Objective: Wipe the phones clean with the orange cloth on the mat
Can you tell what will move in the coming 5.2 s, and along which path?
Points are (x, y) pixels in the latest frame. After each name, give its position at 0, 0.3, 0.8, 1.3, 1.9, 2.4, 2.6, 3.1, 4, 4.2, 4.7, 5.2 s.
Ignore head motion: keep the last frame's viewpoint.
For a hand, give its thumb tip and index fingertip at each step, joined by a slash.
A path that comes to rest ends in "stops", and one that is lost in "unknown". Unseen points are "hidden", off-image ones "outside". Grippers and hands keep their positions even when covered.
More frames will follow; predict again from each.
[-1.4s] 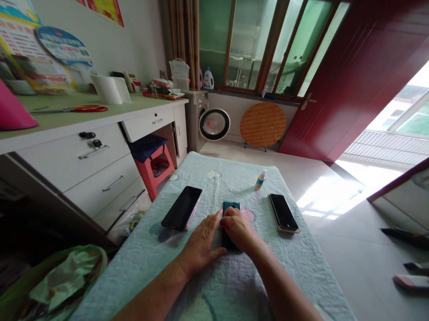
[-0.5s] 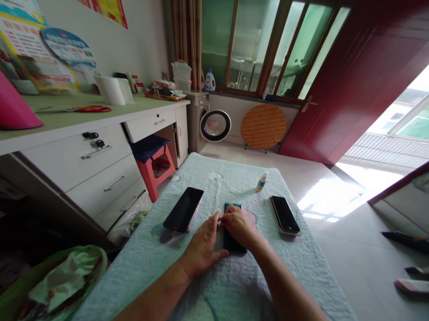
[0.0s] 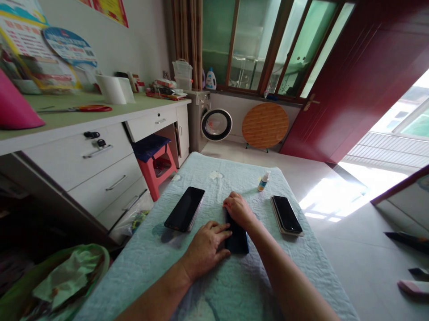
orange cloth: hidden hidden (236, 204) (226, 205) (241, 205) (242, 215) (243, 224) (246, 250) (243, 222) (241, 210) (237, 227) (237, 252)
right hand: (225, 204)/(224, 207) (226, 202)/(225, 205) (237, 201)/(234, 204) (226, 202)/(225, 206) (241, 202)/(240, 206) (243, 213)/(243, 218) (244, 223)/(243, 229) (248, 248)/(246, 257) (244, 220)/(243, 227) (242, 210)/(241, 215) (238, 225)/(238, 233) (238, 250)/(238, 260)

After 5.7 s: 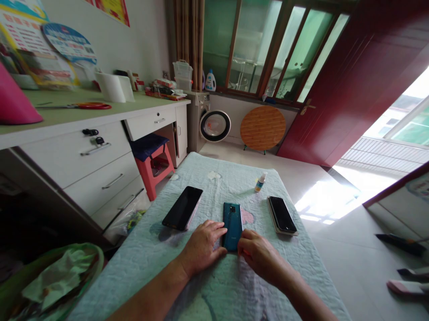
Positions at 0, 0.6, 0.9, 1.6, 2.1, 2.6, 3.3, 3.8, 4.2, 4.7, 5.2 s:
orange cloth: hidden hidden hidden (232, 230) (234, 234) (232, 206) (235, 227) (231, 207) (225, 203) (224, 209) hidden
left hand: (226, 251)/(229, 231) (227, 256)/(230, 233) (229, 250)/(229, 235) (235, 250)/(229, 239) (232, 250)/(228, 243) (233, 249)/(230, 240) (232, 249)/(230, 242) (233, 250)/(231, 241) stops
right hand: (243, 250)/(239, 258) (223, 247)/(221, 250) (229, 243)/(227, 249) (233, 227)/(231, 232) (234, 231)/(233, 237) (231, 205)/(230, 207) (237, 226)/(234, 231) (232, 205)/(230, 209) (226, 204)/(223, 206) (226, 208)/(223, 212) (225, 213)/(223, 218)

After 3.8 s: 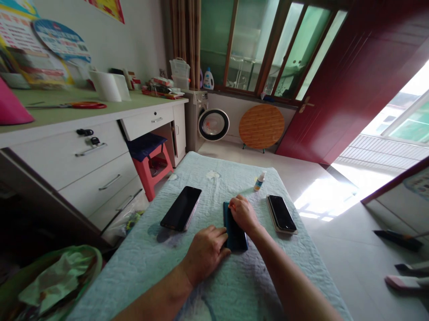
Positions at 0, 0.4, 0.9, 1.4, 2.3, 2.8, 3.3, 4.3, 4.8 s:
orange cloth: (231, 206) (224, 203) (223, 209) hidden hidden hidden hidden (240, 206) (239, 210)
right hand: (231, 205)/(229, 208) (225, 203)/(222, 206) (226, 208)/(222, 212) (224, 213)/(223, 218) (223, 224)/(223, 229) (223, 204)/(222, 208) (225, 201)/(223, 203) (240, 204)/(238, 206) (240, 210)/(238, 213)

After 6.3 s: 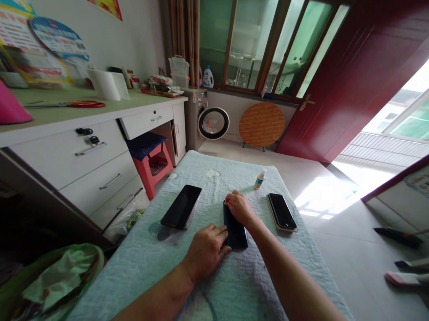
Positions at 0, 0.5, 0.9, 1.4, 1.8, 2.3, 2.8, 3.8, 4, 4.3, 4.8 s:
orange cloth: (227, 203) (233, 219) (232, 203) (233, 207) (231, 205) (232, 206) (231, 200) (235, 203) (236, 206) (237, 220) (244, 242)
right hand: (229, 202)/(225, 204) (236, 218)/(231, 222) (233, 203)/(230, 206) (236, 205)/(232, 208) (232, 204)/(229, 208) (233, 205)/(230, 208) (231, 200)/(229, 203) (237, 202)/(234, 205) (238, 205)/(235, 208) (239, 220)/(236, 224) (245, 241)/(239, 248)

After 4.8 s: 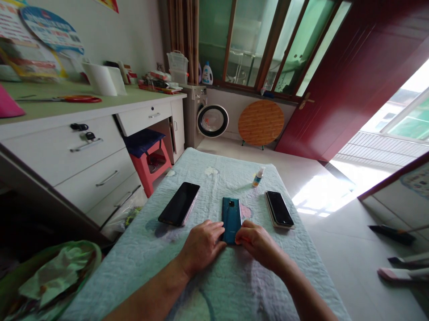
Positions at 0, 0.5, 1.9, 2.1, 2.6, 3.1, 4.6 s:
orange cloth: (241, 239) (239, 202) (233, 247) (236, 247) (241, 247) (238, 235) hidden
left hand: (224, 243)/(226, 233) (224, 243)/(228, 233) (216, 236)/(226, 233) (219, 236)/(226, 233) (225, 245)/(225, 237) (225, 245)/(225, 249) (224, 240)/(222, 208)
right hand: (242, 238)/(237, 245) (240, 201)/(238, 203) (235, 244)/(231, 249) (223, 242)/(220, 245) (242, 244)/(239, 249) (238, 233)/(236, 239) (224, 207)/(220, 212)

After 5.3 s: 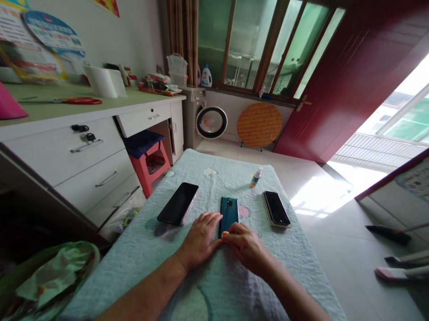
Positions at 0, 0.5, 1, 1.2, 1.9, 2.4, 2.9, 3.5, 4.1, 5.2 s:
teal smartphone: (229, 216) (230, 220) (229, 223) (230, 219) (228, 218) (230, 220) (229, 218) (230, 219) (230, 220) (216, 211)
orange cloth: (225, 235) (231, 203) (222, 200) (230, 199) (234, 223) (232, 198) (230, 228) (241, 242) (249, 239) (248, 229)
left hand: (224, 238)/(225, 217) (221, 241)/(229, 228) (221, 241)/(229, 229) (221, 242)/(229, 229) (223, 242)/(228, 228) (222, 242)/(228, 228) (223, 242)/(229, 228) (221, 241)/(227, 228) (236, 248)/(226, 229) (215, 229)/(213, 207)
right hand: (228, 239)/(224, 246) (232, 204)/(229, 209) (225, 200)/(221, 204) (230, 198)/(229, 203) (237, 230)/(232, 235) (234, 198)/(230, 201) (233, 228)/(226, 233) (247, 242)/(241, 248) (244, 230)/(243, 237) (248, 231)/(243, 231)

